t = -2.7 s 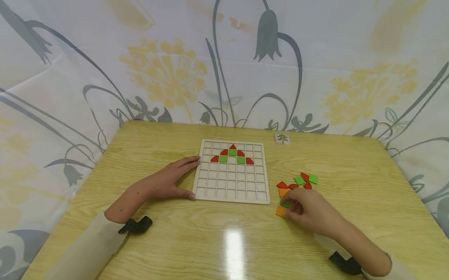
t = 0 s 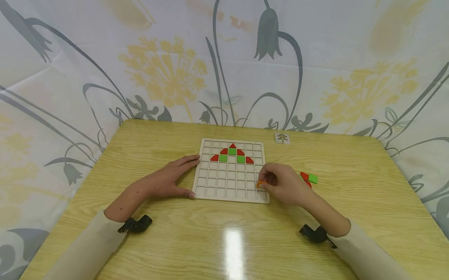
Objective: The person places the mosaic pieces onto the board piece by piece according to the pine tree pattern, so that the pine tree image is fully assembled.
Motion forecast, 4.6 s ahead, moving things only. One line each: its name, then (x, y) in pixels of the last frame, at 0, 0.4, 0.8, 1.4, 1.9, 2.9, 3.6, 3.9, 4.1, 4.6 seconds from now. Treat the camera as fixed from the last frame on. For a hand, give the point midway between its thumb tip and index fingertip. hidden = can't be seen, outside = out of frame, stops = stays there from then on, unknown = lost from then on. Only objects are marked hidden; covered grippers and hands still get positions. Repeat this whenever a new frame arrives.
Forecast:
orange square tile: (260, 184) (250, 172) (242, 164) (236, 158) (232, 157) stops
right hand: (262, 184) (253, 172) (245, 163) (239, 156) (236, 154) (238, 157) (257, 164) (267, 172) (272, 177) (284, 180)

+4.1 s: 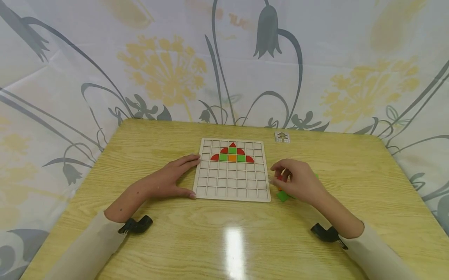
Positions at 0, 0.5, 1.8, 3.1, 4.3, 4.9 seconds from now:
red quarter-circle tile: (281, 178) (281, 178) (280, 179) (253, 166) (240, 164) (240, 166)
right hand: (272, 176) (284, 179) (282, 181) (253, 169) (245, 164) (244, 164)

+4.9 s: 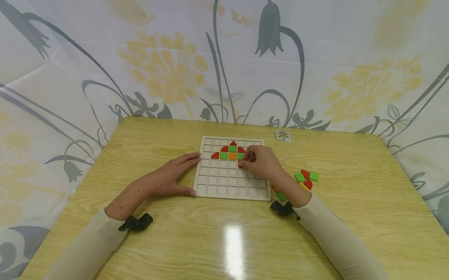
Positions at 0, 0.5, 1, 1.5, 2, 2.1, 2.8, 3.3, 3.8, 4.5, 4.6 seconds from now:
red quarter-circle tile: hidden hidden hidden hidden (292, 184) (292, 184) (293, 184) (293, 185) (291, 185) (278, 179) (276, 178)
right hand: (244, 163) (244, 165) (250, 165) (269, 167) (287, 172) (290, 174) (295, 183) (296, 186) (294, 183) (280, 178) (278, 176)

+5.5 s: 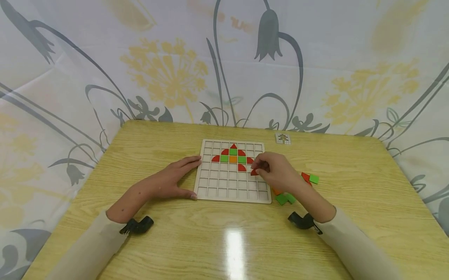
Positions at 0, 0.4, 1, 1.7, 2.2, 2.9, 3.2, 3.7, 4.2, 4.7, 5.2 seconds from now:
red quarter-circle tile: (254, 173) (245, 170) (232, 165) (223, 167) stops
right hand: (257, 171) (248, 168) (234, 163) (226, 164) (226, 165) (245, 167) (259, 169) (275, 185) (280, 195) (281, 202) (284, 203)

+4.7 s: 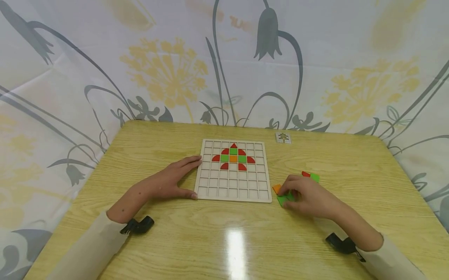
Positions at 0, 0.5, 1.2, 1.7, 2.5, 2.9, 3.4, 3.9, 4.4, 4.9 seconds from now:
green square tile: (282, 201) (284, 201) (282, 199) (275, 190) (256, 179) (248, 174) (238, 166) stops
right hand: (281, 201) (285, 202) (282, 199) (275, 190) (257, 179) (251, 173) (241, 166) stops

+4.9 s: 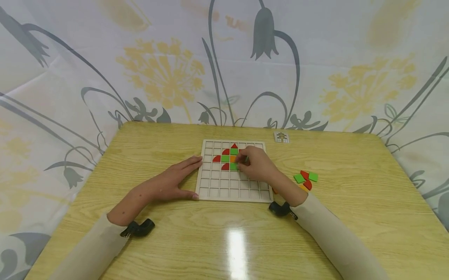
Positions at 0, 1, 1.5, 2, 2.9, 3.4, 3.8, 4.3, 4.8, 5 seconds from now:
red quarter-circle tile: (304, 174) (304, 174) (304, 174) (304, 174) (304, 175) (302, 175) (301, 172) (291, 177) (280, 175) (275, 175)
right hand: (239, 165) (268, 172) (284, 172) (303, 172) (304, 177) (302, 176) (300, 174) (293, 176) (282, 176) (277, 176)

